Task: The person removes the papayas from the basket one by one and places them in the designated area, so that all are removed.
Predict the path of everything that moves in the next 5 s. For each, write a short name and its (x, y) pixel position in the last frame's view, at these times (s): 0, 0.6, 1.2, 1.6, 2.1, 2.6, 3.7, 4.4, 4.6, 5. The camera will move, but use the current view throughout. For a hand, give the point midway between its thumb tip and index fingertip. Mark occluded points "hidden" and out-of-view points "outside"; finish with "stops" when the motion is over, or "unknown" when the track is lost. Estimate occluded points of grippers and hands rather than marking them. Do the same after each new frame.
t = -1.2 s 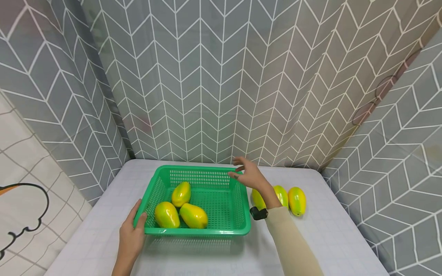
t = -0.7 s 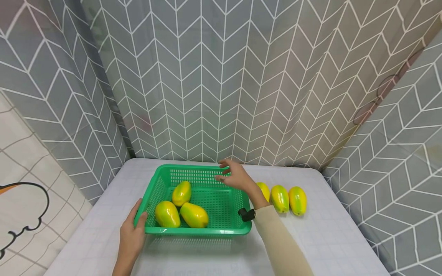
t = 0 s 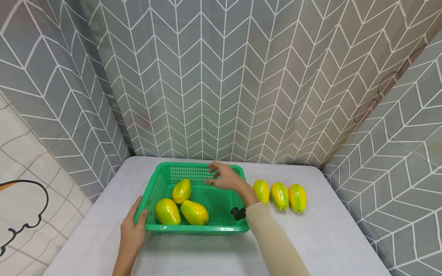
yellow-green papaya: (195, 212) (195, 212) (195, 212) (194, 213) (196, 213) (202, 202) (222, 182) (238, 178) (243, 179) (250, 180)
right hand: (204, 176) (195, 191) (187, 207) (185, 210) (187, 211) (195, 200) (218, 177) (235, 172) (240, 172) (249, 174)

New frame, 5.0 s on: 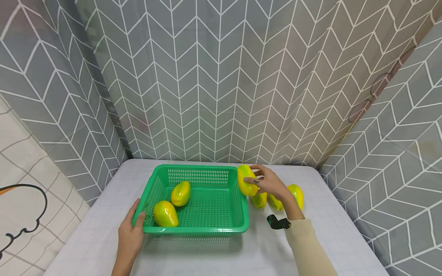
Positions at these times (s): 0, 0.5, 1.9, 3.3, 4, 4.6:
yellow-green papaya: (247, 180) (257, 185) (264, 216) (261, 222) stops
right hand: (246, 174) (256, 180) (263, 211) (265, 214) (262, 194) (234, 178)

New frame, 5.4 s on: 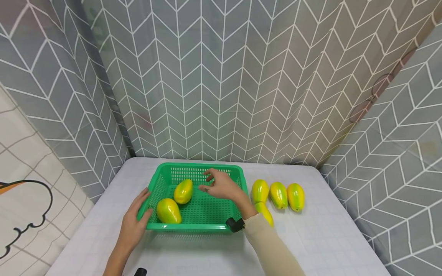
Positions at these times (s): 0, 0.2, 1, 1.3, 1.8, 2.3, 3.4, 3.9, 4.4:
yellow-green papaya: (184, 192) (184, 192) (184, 192) (183, 191) (182, 191) (184, 192) (204, 177) (217, 172) (233, 172)
right hand: (199, 182) (193, 181) (184, 182) (180, 184) (177, 187) (177, 190) (198, 174) (212, 170) (229, 169)

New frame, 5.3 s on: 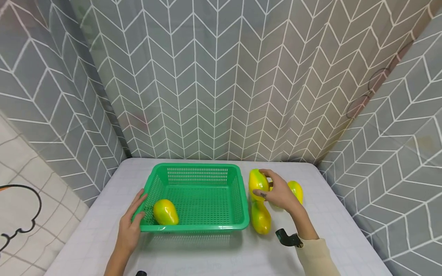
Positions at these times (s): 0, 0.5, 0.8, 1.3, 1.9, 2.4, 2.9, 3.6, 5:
yellow-green papaya: (258, 185) (269, 193) (275, 197) (280, 206) (282, 216) (281, 221) stops
right hand: (256, 181) (265, 190) (272, 195) (278, 204) (278, 214) (277, 219) (276, 219) (280, 218) (261, 191)

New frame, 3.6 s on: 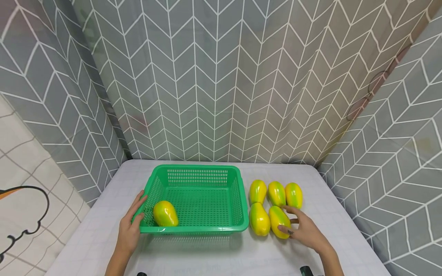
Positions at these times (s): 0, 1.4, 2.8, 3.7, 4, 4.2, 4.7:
right hand: (279, 219) (260, 193) (211, 178) (184, 180) (178, 181) (174, 183) (163, 197)

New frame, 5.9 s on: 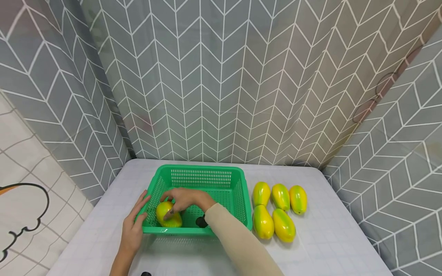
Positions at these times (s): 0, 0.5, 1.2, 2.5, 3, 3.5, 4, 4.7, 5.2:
yellow-green papaya: (168, 215) (170, 213) (182, 201) (216, 188) (231, 187) (243, 186) (256, 188) (279, 193) (298, 201)
right hand: (158, 213) (161, 210) (174, 196) (211, 181) (226, 179) (240, 178) (253, 179) (277, 185) (297, 193)

